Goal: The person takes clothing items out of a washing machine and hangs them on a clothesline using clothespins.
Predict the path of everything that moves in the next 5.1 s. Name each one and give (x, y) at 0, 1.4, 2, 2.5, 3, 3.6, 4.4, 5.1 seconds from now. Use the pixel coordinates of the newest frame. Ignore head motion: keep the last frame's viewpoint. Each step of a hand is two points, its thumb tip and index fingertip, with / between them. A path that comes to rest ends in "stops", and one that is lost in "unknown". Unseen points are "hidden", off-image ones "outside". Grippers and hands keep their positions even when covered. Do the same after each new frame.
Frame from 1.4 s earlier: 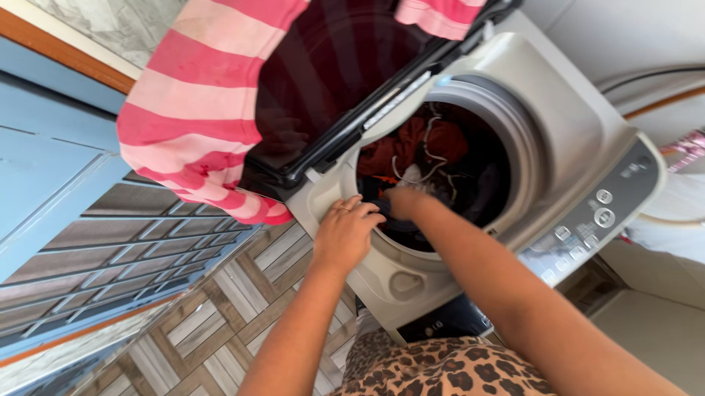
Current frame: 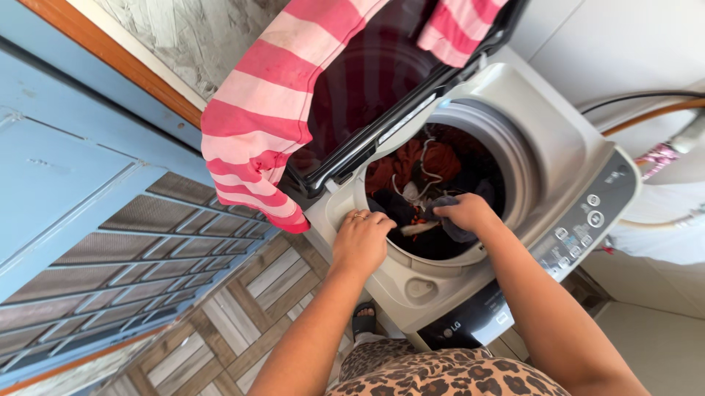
blue jeans: (449, 218) (561, 204) (584, 298) (599, 361) outside outside outside outside
left hand: (379, 232)/(391, 227) (394, 227)/(394, 222) (471, 262)/(442, 183) (582, 278)/(572, 258) outside outside outside outside
right hand: (438, 217)/(451, 212) (676, 187)/(667, 179) unknown

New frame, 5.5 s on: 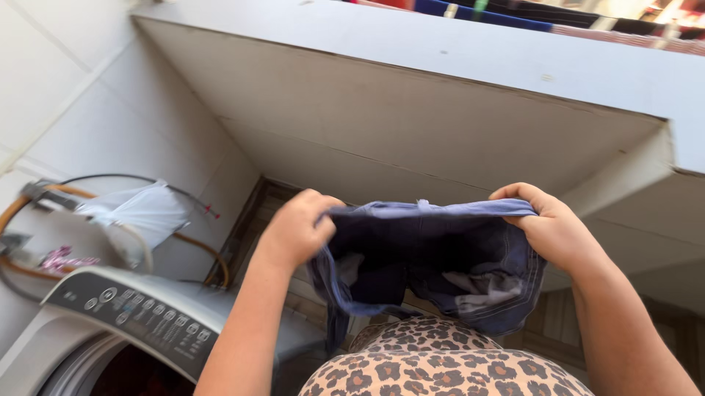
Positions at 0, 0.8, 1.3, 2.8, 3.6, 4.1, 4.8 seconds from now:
blue jeans: (424, 264) outside outside outside outside outside outside
left hand: (339, 231)/(353, 201) (613, 321)/(609, 260) outside outside outside outside outside
right hand: (508, 212)/(492, 203) outside outside outside outside outside unknown

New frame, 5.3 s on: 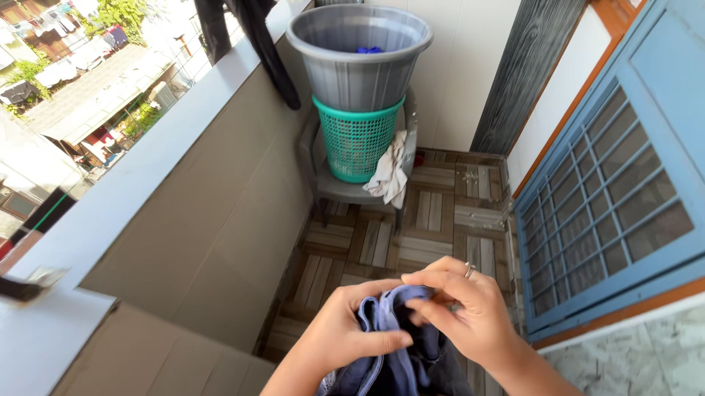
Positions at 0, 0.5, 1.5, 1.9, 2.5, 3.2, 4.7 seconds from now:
blue jeans: (391, 346) (451, 235) (354, 148) (356, 105) (395, 86) (398, 73) (362, 96)
grey plastic chair: (344, 185) (344, 185) (344, 185) (344, 185) (344, 185) (432, 169) (438, 63)
grey plastic tub with blue cloth: (359, 57) (359, 57) (359, 57) (359, 57) (380, 63) (391, 49) outside
left hand: (401, 344)/(404, 277) (464, 196)/(459, 194) (394, 97)/(399, 92) (411, 92)/(410, 69) (427, 69)/(428, 48) (431, 65)/(430, 52) (421, 61)/(423, 40)
right hand: (420, 305)/(413, 285) (475, 273)/(448, 196) (431, 101)/(430, 106) (432, 155)/(430, 157) (421, 167)/(423, 166) (434, 165)/(435, 168) (441, 149)/(439, 148)

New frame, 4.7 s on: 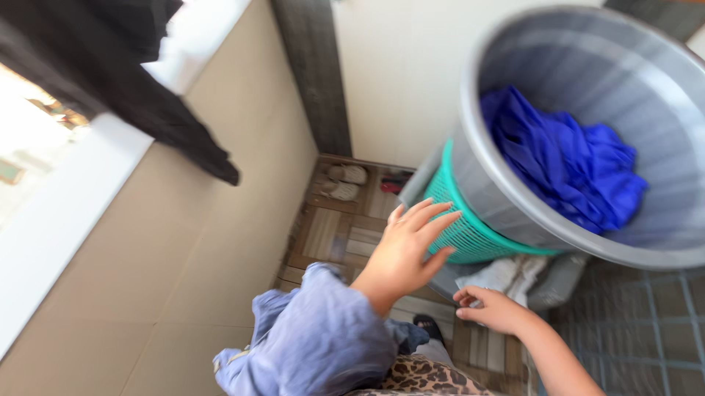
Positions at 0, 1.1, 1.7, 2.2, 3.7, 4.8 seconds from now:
blue jeans: (314, 335) outside hidden hidden outside outside
black garment with blue trim: (105, 66) (105, 66) (70, 1) outside (64, 39) hidden
left hand: (450, 253)/(461, 214) (89, 350)/(59, 322) (65, 329)/(15, 302) (17, 305)/outside (64, 295)/(61, 278) outside
right hand: (461, 315)/(458, 302) (72, 274)/(57, 241) (58, 89)/(70, 94) (133, 182)/(112, 155) outside (32, 382)/outside

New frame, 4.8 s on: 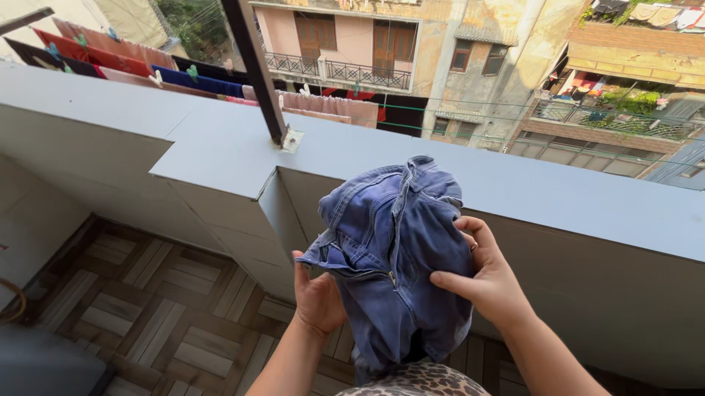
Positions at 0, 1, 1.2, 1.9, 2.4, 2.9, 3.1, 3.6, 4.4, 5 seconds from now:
blue jeans: (394, 259) (329, 285) (292, 309) (201, 380) (135, 358) outside outside (233, 395) (234, 212) (168, 232)
left hand: (314, 247)/(371, 234) (212, 300)/(192, 289) (198, 352)/(142, 325) outside outside outside outside outside/(163, 317) outside outside
right hand: (438, 281)/(453, 227) (429, 238)/(431, 209) (381, 236)/(373, 213) (281, 255)/(268, 243) (217, 186)/(209, 178) (317, 343)/(307, 344) (297, 284)/(283, 279) (245, 338)/(219, 321) (361, 305)/(327, 253) (369, 279)/(367, 280)

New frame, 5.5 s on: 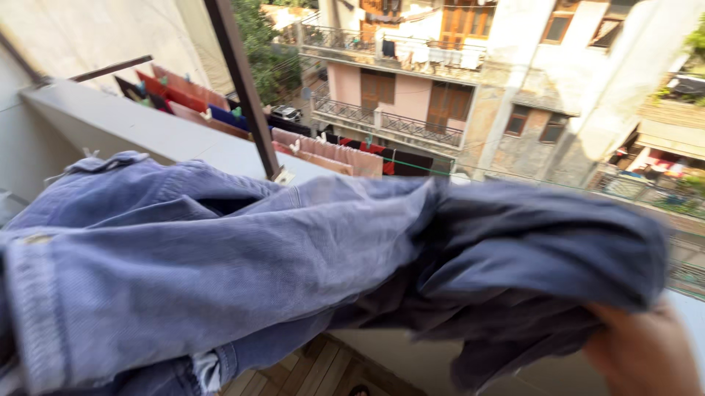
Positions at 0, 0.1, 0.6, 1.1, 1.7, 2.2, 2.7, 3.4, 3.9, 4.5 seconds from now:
blue jeans: (331, 259) (358, 212) (463, 121) (516, 133) (544, 114) (533, 111) (589, 117) (605, 149) (583, 159) (564, 150)
left hand: (97, 255)/(142, 185) (156, 219)/(191, 162) (352, 128)/(366, 101) (426, 85)/(442, 76) (501, 54)/(503, 49) (495, 65)/(494, 59) (657, 75)/(657, 65) (534, 83)/(533, 71) (508, 90)/(504, 93) (522, 83)/(517, 78)
right hand: (588, 282)/(582, 242) (661, 222)/(657, 177) (698, 72)/outside (684, 130)/(684, 124) (670, 158)/(672, 150) (602, 219)/(619, 202) (633, 130)/(631, 94) outside outside (688, 126)/(685, 125)

